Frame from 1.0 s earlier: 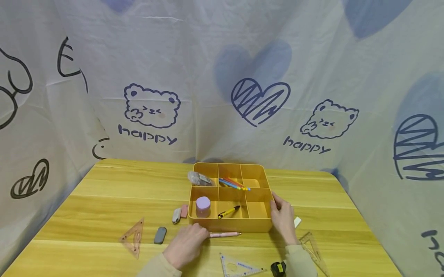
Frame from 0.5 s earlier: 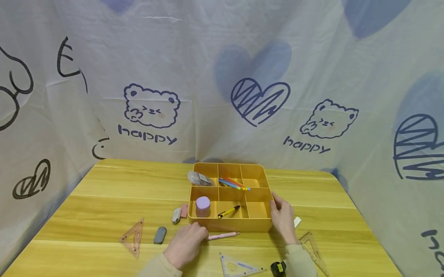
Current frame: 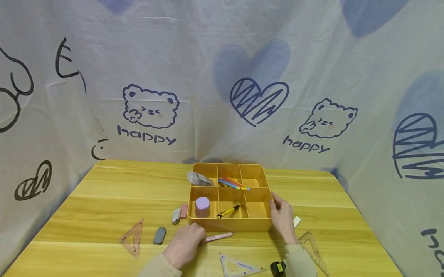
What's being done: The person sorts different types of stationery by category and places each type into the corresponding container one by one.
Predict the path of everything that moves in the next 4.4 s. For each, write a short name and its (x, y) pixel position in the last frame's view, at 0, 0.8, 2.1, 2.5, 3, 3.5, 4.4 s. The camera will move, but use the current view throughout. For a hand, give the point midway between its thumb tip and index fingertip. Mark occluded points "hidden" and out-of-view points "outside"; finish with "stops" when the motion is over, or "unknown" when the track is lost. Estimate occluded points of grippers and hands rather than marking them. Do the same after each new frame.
pink pen: (216, 238) (216, 236) (218, 199) (215, 199) (210, 200) (209, 208) hidden
left hand: (201, 238) (202, 232) (207, 206) (202, 201) (202, 201) (209, 206) (222, 207)

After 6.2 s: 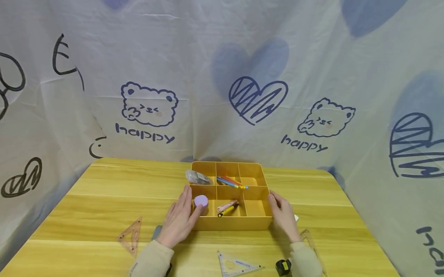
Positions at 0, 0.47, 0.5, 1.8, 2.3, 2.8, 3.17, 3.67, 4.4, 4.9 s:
white eraser: (296, 219) hidden hidden (292, 215) (277, 199) (263, 201) (256, 203) (253, 206) (247, 208) (247, 208)
right hand: (266, 190) (277, 199) (277, 200) (286, 214) (273, 196) (259, 198) (252, 202) (249, 207) (276, 197) (273, 213)

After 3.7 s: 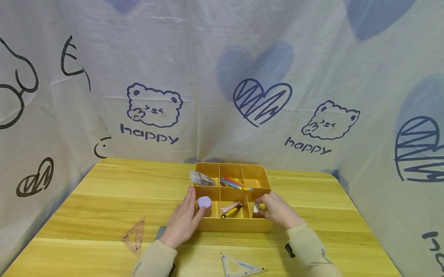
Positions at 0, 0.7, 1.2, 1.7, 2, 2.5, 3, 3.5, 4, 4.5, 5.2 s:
off-white rectangular eraser: (285, 222) (285, 222) (284, 222) (285, 222) (285, 222) (284, 222) (284, 222) (282, 216) (283, 202) (267, 204) (259, 208)
right hand: (252, 209) (280, 199) (276, 215) (282, 218) (282, 218) (283, 217) (279, 217) (276, 210) (278, 198) (262, 200) (254, 204)

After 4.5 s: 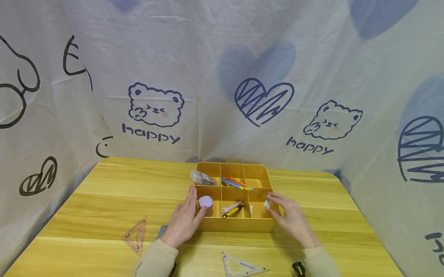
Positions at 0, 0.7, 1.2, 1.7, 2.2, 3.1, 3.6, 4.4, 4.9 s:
off-white rectangular eraser: (268, 204) (260, 208) (255, 211) stops
gray and white eraser: hidden hidden hidden hidden hidden (179, 213) (179, 213) (191, 194) (240, 197)

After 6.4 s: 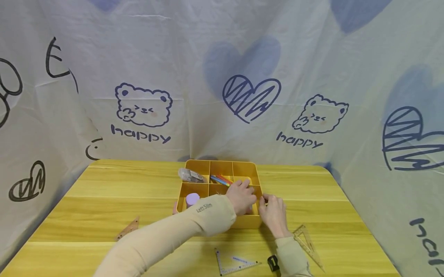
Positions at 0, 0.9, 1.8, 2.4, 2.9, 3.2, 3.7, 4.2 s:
pink eraser: (175, 209) (175, 209) (175, 209) (174, 209) (174, 209) (174, 209) (172, 202) (166, 196)
left hand: (249, 205) (208, 185) (172, 199) (180, 206) (179, 207) (179, 207) (176, 198) (168, 190)

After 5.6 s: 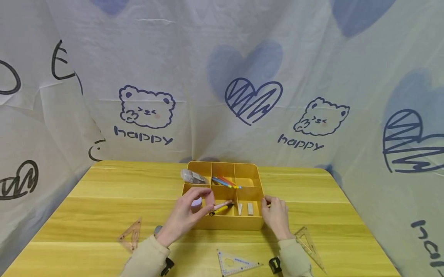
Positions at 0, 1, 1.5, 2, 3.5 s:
pink eraser: (210, 199) (240, 203) (244, 205) hidden hidden
left hand: (211, 196) (240, 200) (245, 200) (240, 199) (163, 229)

